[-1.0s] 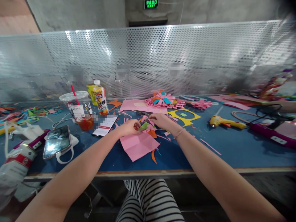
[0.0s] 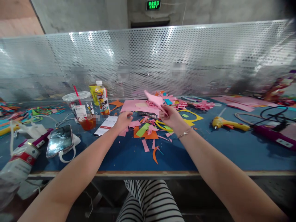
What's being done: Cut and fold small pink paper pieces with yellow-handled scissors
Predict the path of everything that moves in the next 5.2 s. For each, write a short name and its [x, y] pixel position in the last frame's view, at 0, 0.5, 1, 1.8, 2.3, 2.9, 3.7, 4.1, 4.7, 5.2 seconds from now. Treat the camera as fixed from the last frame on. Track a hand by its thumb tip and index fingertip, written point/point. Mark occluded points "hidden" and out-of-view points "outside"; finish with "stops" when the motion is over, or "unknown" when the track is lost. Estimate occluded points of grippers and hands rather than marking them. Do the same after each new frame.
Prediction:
large pink paper sheet: [155, 100] [151, 133] [145, 142] stops
small pink paper square: [135, 124] [134, 118] [141, 117] [143, 116] [143, 117] [142, 118] [139, 120] stops
left hand: [133, 118]/[134, 116] [133, 117]/[135, 118] [139, 115]/[136, 114] [142, 117]/[142, 116] [141, 118]/[138, 113] [138, 113]/[138, 115] [136, 113]/[135, 114] [136, 112]/[136, 114] [138, 112]/[137, 113] [141, 114]/[139, 114]
right hand: [159, 106]/[161, 108] [146, 119]/[145, 120] [145, 115]/[147, 116] [145, 115]/[144, 111] [146, 114]/[146, 115] [145, 115]/[145, 117] [145, 119]/[136, 116] [145, 120]/[136, 116] [142, 122]/[136, 116] [140, 117]/[141, 120]

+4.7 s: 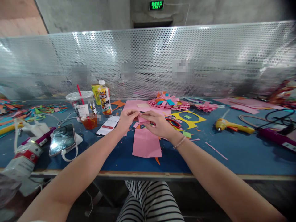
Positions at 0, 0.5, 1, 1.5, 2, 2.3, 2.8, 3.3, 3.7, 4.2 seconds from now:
small pink paper square: [142, 118] [143, 118] [142, 119] [142, 119] [143, 120] [141, 119] [142, 113] [141, 116] [138, 114] [135, 111]
yellow-handled scissors: [174, 123] [174, 123] [174, 123] [174, 123] [174, 123] [174, 123] [174, 123] [174, 123] [163, 123] [157, 115]
left hand: [141, 112]/[140, 113] [143, 114]/[142, 114] [142, 113]/[142, 114] [142, 113]/[141, 114] [143, 114]/[143, 115] [138, 112]/[138, 112] [136, 108]/[135, 111] [140, 113]/[135, 114] [139, 112]/[138, 112] [134, 107]/[135, 112]
right hand: [145, 122]/[139, 116] [142, 117]/[143, 120] [141, 118]/[144, 121] [141, 118]/[144, 121] [143, 116]/[144, 121] [143, 117]/[146, 120] [149, 115]/[149, 118] [148, 117]/[148, 118] [164, 125]/[167, 123] [154, 116]/[159, 119]

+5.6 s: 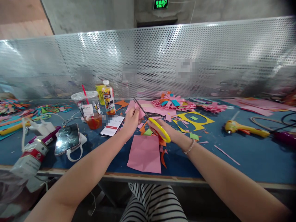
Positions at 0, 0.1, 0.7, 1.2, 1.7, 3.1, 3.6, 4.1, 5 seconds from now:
small pink paper square: [140, 112] [140, 112] [140, 112] [139, 111] [139, 111] [139, 111] [140, 112] [142, 114] [147, 118]
yellow-handled scissors: [152, 122] [152, 122] [152, 122] [152, 122] [152, 122] [152, 121] [155, 118] [156, 117] [160, 113]
left hand: [140, 106]/[139, 113] [140, 107]/[139, 113] [140, 106]/[139, 113] [139, 107]/[139, 112] [139, 107]/[139, 112] [140, 108]/[139, 112] [141, 109]/[141, 112] [143, 113]/[141, 116] [149, 116]/[146, 122]

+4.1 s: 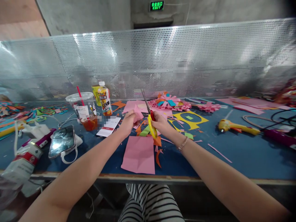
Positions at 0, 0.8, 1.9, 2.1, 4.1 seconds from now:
small pink paper square: [138, 114] [143, 118] [136, 116] [136, 115] [136, 111]
yellow-handled scissors: [150, 117] [153, 114] [148, 123] [148, 123] hidden
left hand: [138, 114]/[137, 116] [145, 117]/[142, 122] [135, 111]/[136, 112] [134, 111]/[133, 114] [136, 108]/[136, 111]
right hand: [146, 121]/[150, 118] [146, 119]/[150, 116] [143, 121]/[149, 128] [143, 120]/[150, 130] unknown

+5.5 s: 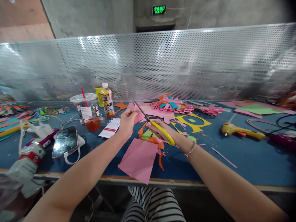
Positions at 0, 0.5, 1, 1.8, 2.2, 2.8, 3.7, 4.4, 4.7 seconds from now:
small pink paper square: [138, 113] [138, 113] [142, 114] [147, 117] [135, 110] [137, 109] stops
yellow-handled scissors: [153, 124] [151, 123] [155, 118] [163, 114] [154, 121] [154, 123] stops
right hand: [146, 123]/[153, 130] [146, 122]/[154, 132] [150, 116]/[153, 125] [149, 119]/[155, 120] [148, 122]/[152, 125] [146, 124]/[153, 130] [147, 124]/[153, 131] [146, 122]/[154, 131] [148, 122]/[157, 132]

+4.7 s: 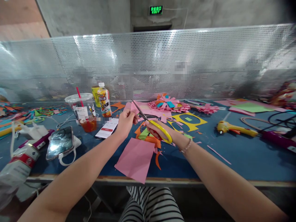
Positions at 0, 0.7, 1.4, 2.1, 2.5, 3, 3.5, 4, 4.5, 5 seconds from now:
small pink paper square: [134, 109] [134, 109] [135, 110] [138, 113] [139, 114] [141, 115] [143, 119] [145, 118] [147, 117] [145, 117]
yellow-handled scissors: [150, 123] [149, 122] [150, 122] [150, 121] [151, 121] [153, 121] [159, 135] stops
left hand: [136, 111]/[136, 115] [136, 110]/[136, 114] [138, 111]/[137, 117] [141, 113]/[138, 119] [141, 113]/[139, 119] [141, 115]/[139, 118] [142, 122]/[142, 119] [142, 122]/[143, 119] [147, 121]/[146, 119] [145, 122]/[146, 118]
right hand: [144, 121]/[154, 131] [142, 122]/[152, 129] [141, 123]/[152, 130] [143, 123]/[152, 130] [142, 121]/[153, 128] [148, 120]/[154, 124] [150, 121]/[151, 123] [145, 120]/[148, 124] [146, 120]/[154, 121] [146, 120]/[146, 118]

